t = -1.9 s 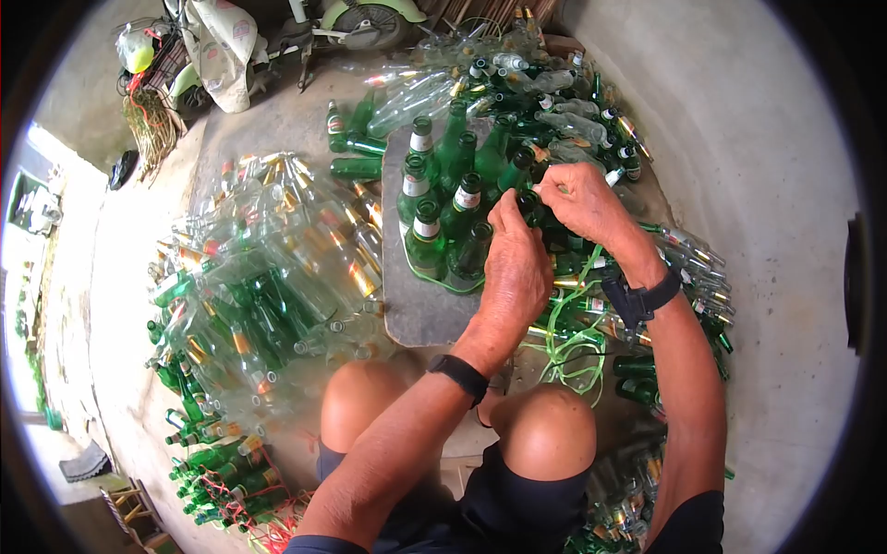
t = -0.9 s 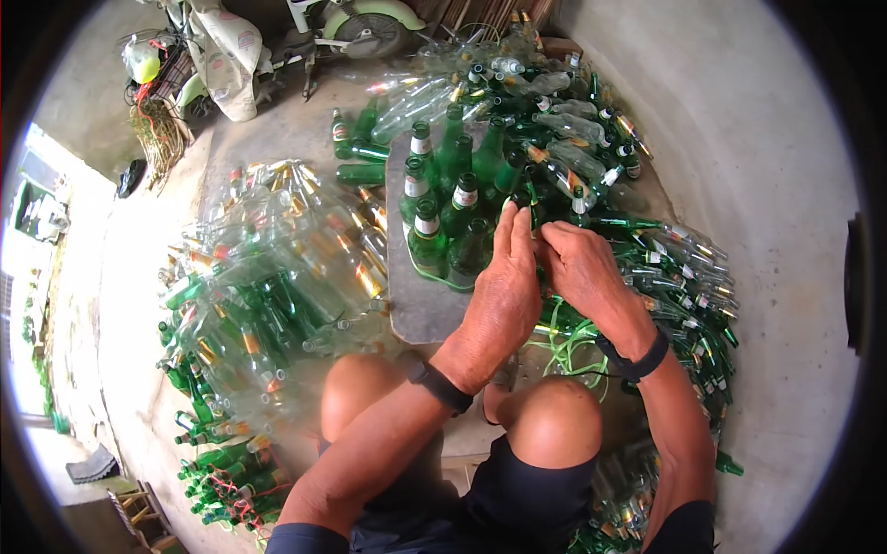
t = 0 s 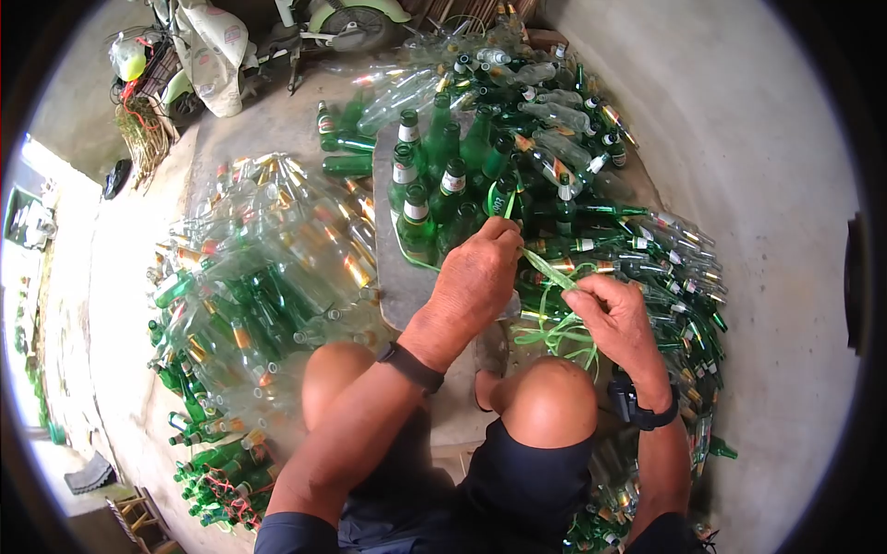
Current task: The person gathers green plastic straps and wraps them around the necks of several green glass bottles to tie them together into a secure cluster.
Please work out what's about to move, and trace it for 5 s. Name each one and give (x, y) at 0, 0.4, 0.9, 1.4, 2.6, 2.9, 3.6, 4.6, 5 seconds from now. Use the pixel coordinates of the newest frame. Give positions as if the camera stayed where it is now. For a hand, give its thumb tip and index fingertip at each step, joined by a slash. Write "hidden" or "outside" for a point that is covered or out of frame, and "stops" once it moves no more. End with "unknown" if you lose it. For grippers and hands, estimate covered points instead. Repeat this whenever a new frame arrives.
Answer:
green plastic strap: (549, 271) (568, 275) (568, 267) (517, 142) (399, 163) (400, 163) (403, 166) (435, 220) (445, 225)
left hand: (515, 252)/(516, 244) (503, 246)/(512, 233) (492, 239)/(500, 229) (451, 226)/(469, 232) (415, 220)/(436, 221) (416, 219)/(437, 221) (428, 211)/(444, 219) (454, 221)/(450, 210) (468, 229)/(450, 210)
right hand: (571, 296)/(575, 301) (631, 335)/(625, 340) (670, 319)/(663, 328) (611, 153)/(605, 165) (424, 96)/(439, 96) (428, 91)/(442, 98) (470, 99)/(480, 114) (509, 146)/(500, 128) (509, 164)/(504, 134)

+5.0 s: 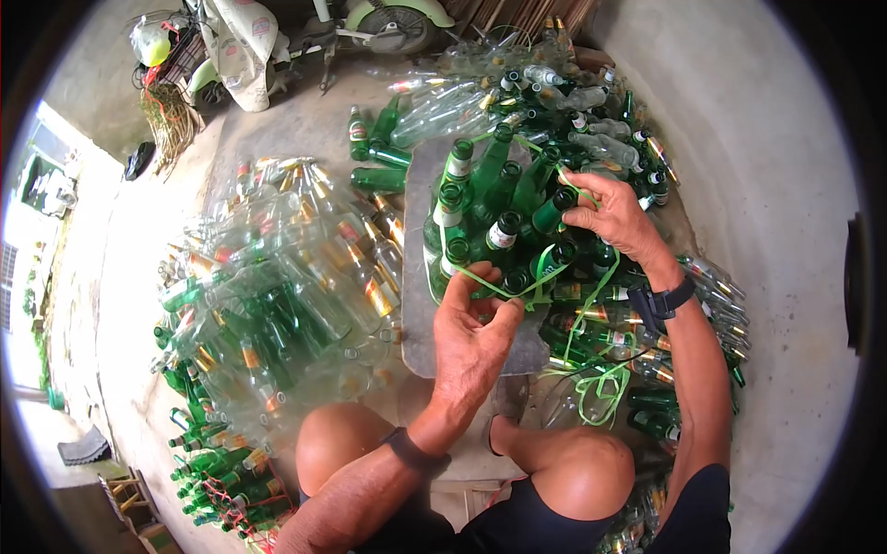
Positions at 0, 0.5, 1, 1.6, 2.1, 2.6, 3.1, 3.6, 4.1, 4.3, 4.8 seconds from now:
green plastic strap: (485, 284) (497, 289) (508, 283) (514, 276) (511, 277) (514, 275) (515, 275) (512, 277) (500, 281) (501, 281) (509, 278)
left hand: (514, 299)/(494, 270) (520, 299)/(494, 273) (510, 291)/(486, 267) (543, 321)/(521, 293) (549, 274)/(533, 248) (548, 274)/(533, 249) (547, 275)/(537, 252) (549, 282)/(531, 246) (556, 289)/(544, 278) (548, 288)/(540, 283) (549, 279)/(541, 270)
right hand: (564, 217)/(561, 178) (559, 216)/(567, 181) (561, 216)/(569, 192) (560, 218)/(578, 216) (561, 219)/(578, 226) (571, 230)/(575, 233) (570, 272)/(574, 267) (556, 307)/(561, 307) (545, 292)/(549, 289) (543, 272)/(550, 270) (538, 255)/(540, 244)

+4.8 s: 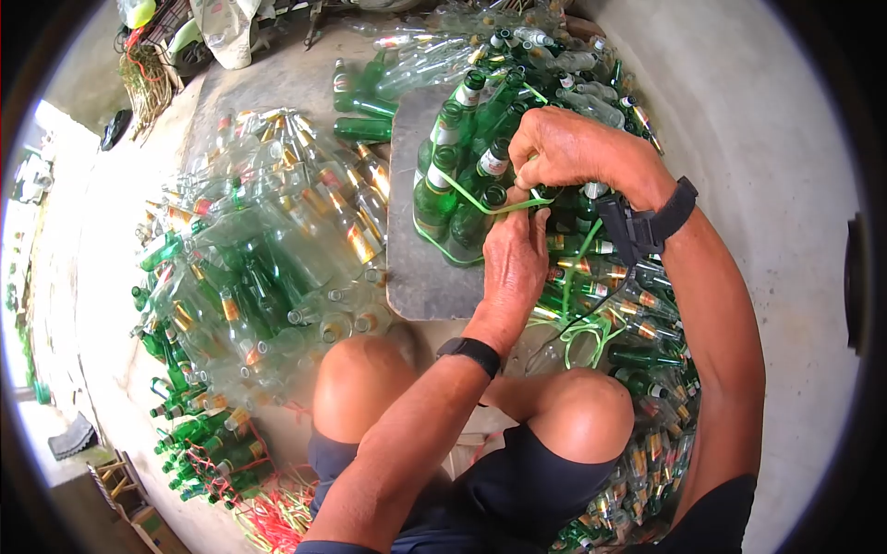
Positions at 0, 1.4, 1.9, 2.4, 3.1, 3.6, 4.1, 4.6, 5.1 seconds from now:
green plastic strap: (502, 209) (522, 201) (551, 201) (565, 262) (547, 305) (530, 204) (494, 211) (501, 213) (510, 207)
left hand: (542, 212)/(532, 204) (537, 219)/(521, 191) (562, 213)/(560, 232) (553, 213)/(560, 222) (550, 213)/(552, 218) (535, 218)/(537, 232) (509, 223)/(506, 229) (503, 220)/(499, 231) (509, 214)/(521, 235)
right hand: (532, 185)/(533, 176) (570, 214)/(575, 221) (564, 243)/(566, 240) (602, 310)/(609, 317) (619, 438)/(626, 426) (636, 269)/(631, 258) (529, 202)/(517, 200) (526, 199)/(531, 201) (521, 171)/(511, 167)

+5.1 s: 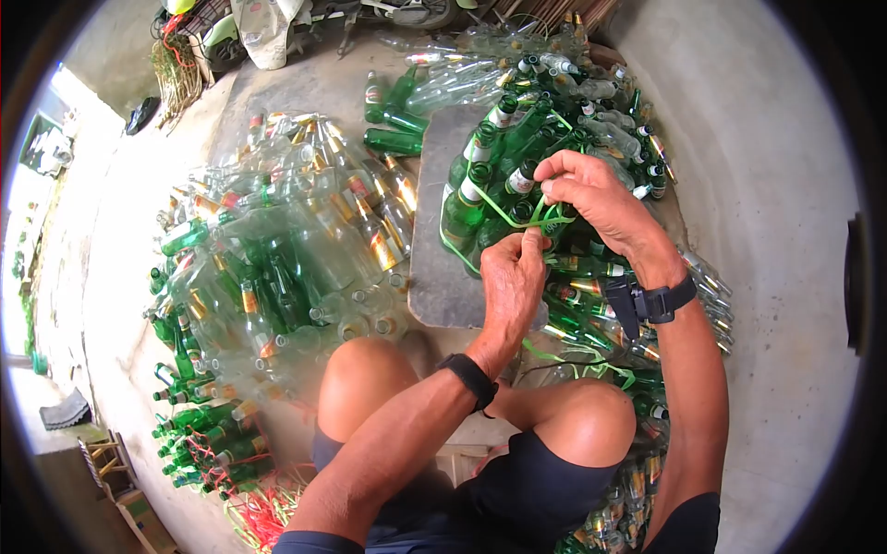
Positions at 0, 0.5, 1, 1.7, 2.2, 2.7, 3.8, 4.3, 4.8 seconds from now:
left hand: (533, 228)/(543, 249) (541, 225)/(555, 245) (543, 226)/(558, 244) (546, 226)/(564, 240) (549, 225)/(565, 237) (547, 225)/(562, 238) (526, 236)/(538, 246) (522, 245)/(529, 257) (519, 239)/(517, 244)
right hand: (547, 190)/(538, 185) (571, 177)/(563, 162) (568, 188)/(552, 151) (550, 183)/(529, 147) (549, 177)/(525, 150) (537, 173)/(521, 155) (549, 229)/(530, 154) (546, 222)/(532, 160) (542, 222)/(531, 159)

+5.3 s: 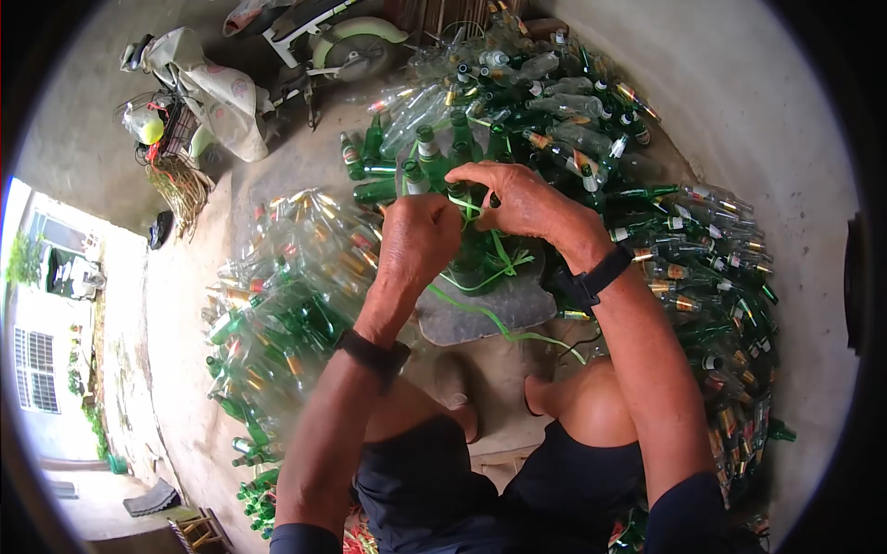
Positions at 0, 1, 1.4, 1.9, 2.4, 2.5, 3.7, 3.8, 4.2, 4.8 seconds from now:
green plastic strap: (471, 211) (464, 219) (463, 219) (455, 232) (451, 233) (453, 233) (449, 216) (452, 215) (456, 209) (460, 209)
left hand: (448, 210)/(447, 216) (432, 218)/(432, 220) (434, 227)/(435, 225) (432, 234)/(437, 238) (438, 231)/(441, 240) (440, 231)/(442, 241) (441, 221)/(451, 235) (441, 221)/(452, 235) (440, 222)/(454, 237) (441, 222)/(453, 242)
right hand: (484, 221)/(450, 176) (478, 214)/(451, 175) (481, 214)/(452, 175) (478, 212)/(447, 181) (469, 203)/(441, 217) (471, 205)/(442, 221) (470, 194)/(475, 188) (473, 191)/(479, 183) (476, 172)/(482, 169) (463, 164)/(467, 165)

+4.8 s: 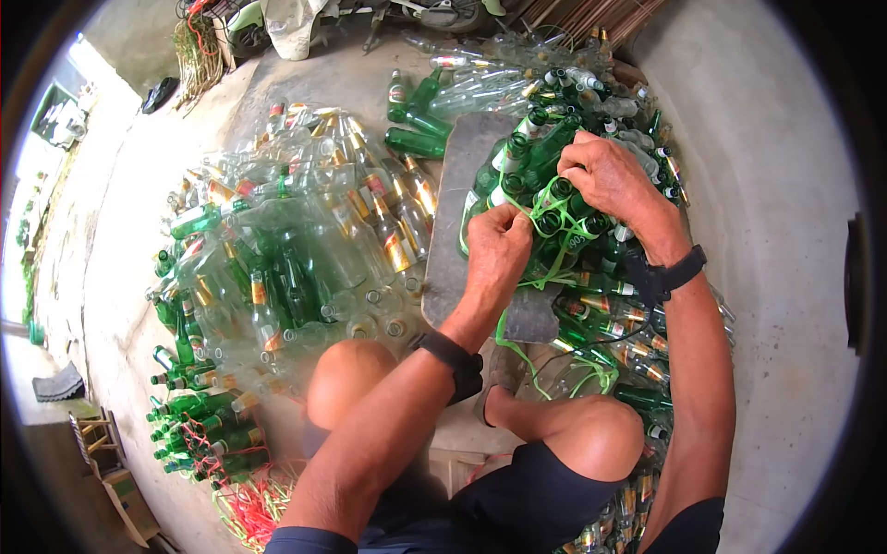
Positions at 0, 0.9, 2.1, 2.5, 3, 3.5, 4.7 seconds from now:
green plastic strap: (549, 211) (531, 214) (528, 211) (528, 210) (528, 215) (547, 223) (519, 241)
bundle of green glass bottles: (535, 198) (535, 198) (535, 198) (535, 198) (535, 198) (540, 205) (524, 218)
left hand: (525, 213)/(527, 239) (513, 210)/(507, 222) (524, 168)/(512, 166) (510, 167)/(503, 163) (497, 172)/(488, 179) (500, 185)/(496, 201) (547, 261)/(540, 276)
right hand: (571, 170)/(571, 172) (541, 231)/(564, 218) (541, 236)/(562, 230) (543, 237)/(562, 231) (570, 245)/(598, 212) (582, 239)/(596, 245) (590, 237)/(605, 229)

